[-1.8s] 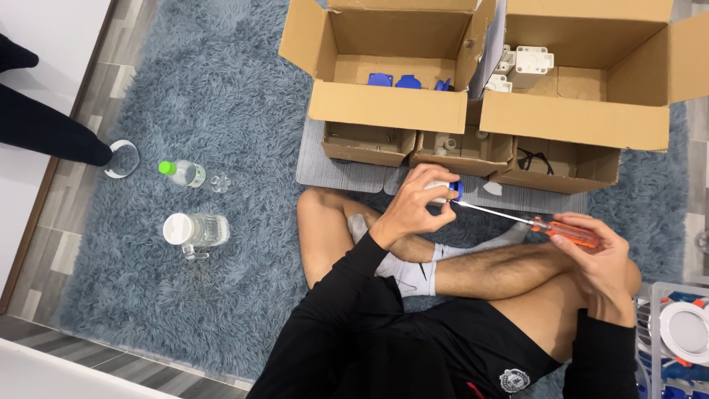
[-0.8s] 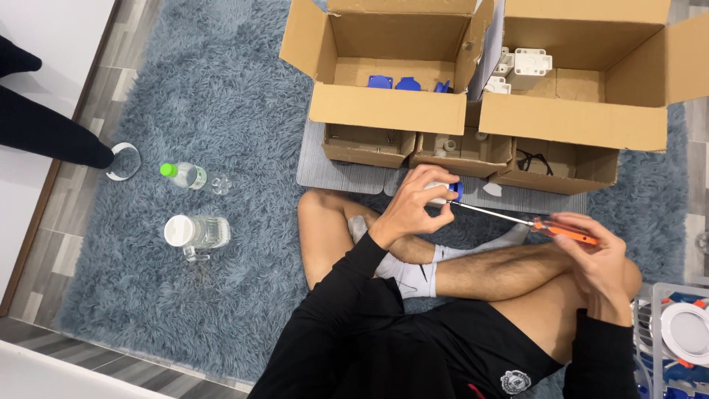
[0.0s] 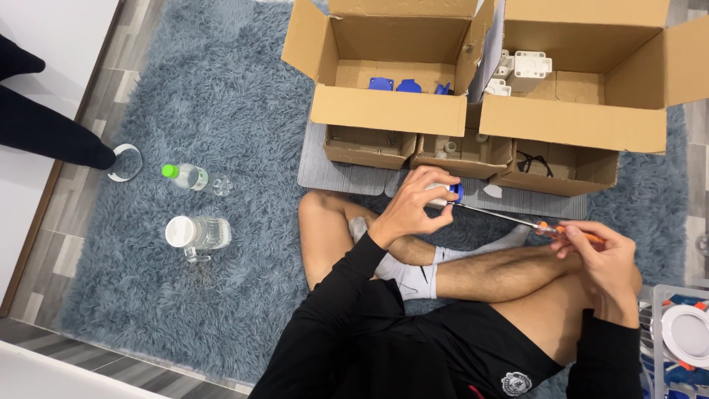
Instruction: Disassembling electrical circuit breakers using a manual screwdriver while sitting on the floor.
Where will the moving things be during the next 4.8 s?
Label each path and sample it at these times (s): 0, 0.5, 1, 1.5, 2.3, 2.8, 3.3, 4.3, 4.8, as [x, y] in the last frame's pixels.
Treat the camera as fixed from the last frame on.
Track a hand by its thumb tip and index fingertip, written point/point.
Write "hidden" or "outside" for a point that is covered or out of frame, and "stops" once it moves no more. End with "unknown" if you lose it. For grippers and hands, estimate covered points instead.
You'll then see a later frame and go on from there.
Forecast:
orange-handled screwdriver: [539, 227] [547, 229] [564, 245] [569, 248] [550, 235] [545, 237] [543, 236] [534, 232] [530, 232]
left hand: [448, 208]/[452, 201] [453, 206]/[462, 197] [419, 173]/[423, 170] [381, 144]/[382, 131] [449, 207]/[453, 175] [445, 216]/[455, 197] [453, 209]/[458, 197] [451, 209]/[459, 199] [448, 208]/[457, 201]
right hand: [570, 230]/[564, 225] [577, 238]/[573, 228] [598, 253]/[589, 246] [604, 259]/[591, 248] [588, 250]/[587, 240] [584, 246]/[583, 240] [585, 244]/[584, 240] [566, 234]/[560, 231] [566, 228]/[555, 223]

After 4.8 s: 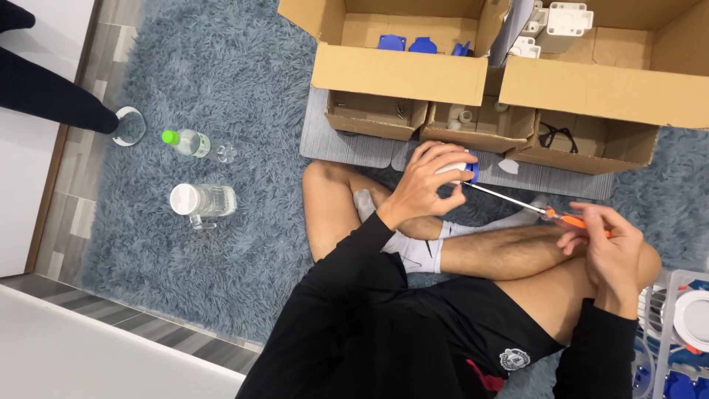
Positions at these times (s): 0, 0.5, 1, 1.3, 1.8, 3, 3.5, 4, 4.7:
right hand: [590, 211]/[578, 204] [584, 213]/[573, 207] [572, 227]/[578, 208] [573, 219]/[578, 208] [577, 219]/[578, 210] [578, 221]/[577, 213] [572, 235]/[589, 209] [583, 224]/[590, 211] [581, 229]/[591, 215]

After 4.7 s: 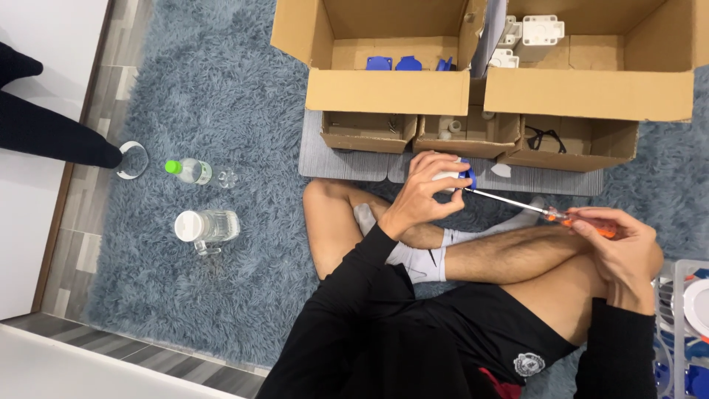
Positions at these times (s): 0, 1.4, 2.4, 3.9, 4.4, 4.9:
orange-handled screwdriver: [551, 214] [468, 227] [440, 252] [425, 272] stops
white plastic socket housing: [449, 176] [434, 177] [451, 173] stops
blue socket cover with black core: [468, 176] [456, 179] [469, 184] [448, 249] [417, 225] [403, 241]
black rubber gasket: hidden hidden hidden [463, 248] [543, 222] hidden
left hand: [460, 193]/[468, 185] [400, 146]/[396, 149] [455, 203]/[480, 183] [454, 268]/[454, 245] [437, 246]/[421, 223] [415, 259]/[397, 233]
right hand: [576, 226]/[584, 212] [487, 230]/[491, 224] [428, 277]/[426, 261] [466, 232]/[460, 229] [531, 206]/[530, 199] [594, 153]/[597, 136]

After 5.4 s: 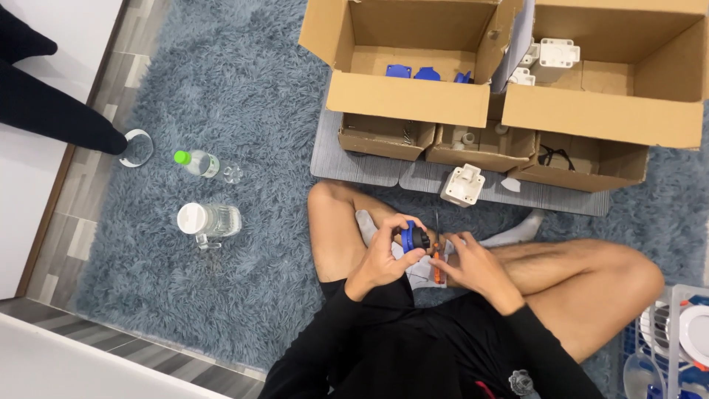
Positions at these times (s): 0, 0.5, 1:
orange-handled screwdriver: [438, 253] [445, 249] [484, 253]
blue socket cover with black core: [413, 238] [419, 236] [405, 218]
left hand: [425, 252]/[407, 230] [429, 251]/[411, 228] [403, 219]/[399, 208]
right hand: [437, 260]/[448, 238] [436, 265]/[440, 245] [488, 274]/[479, 246]

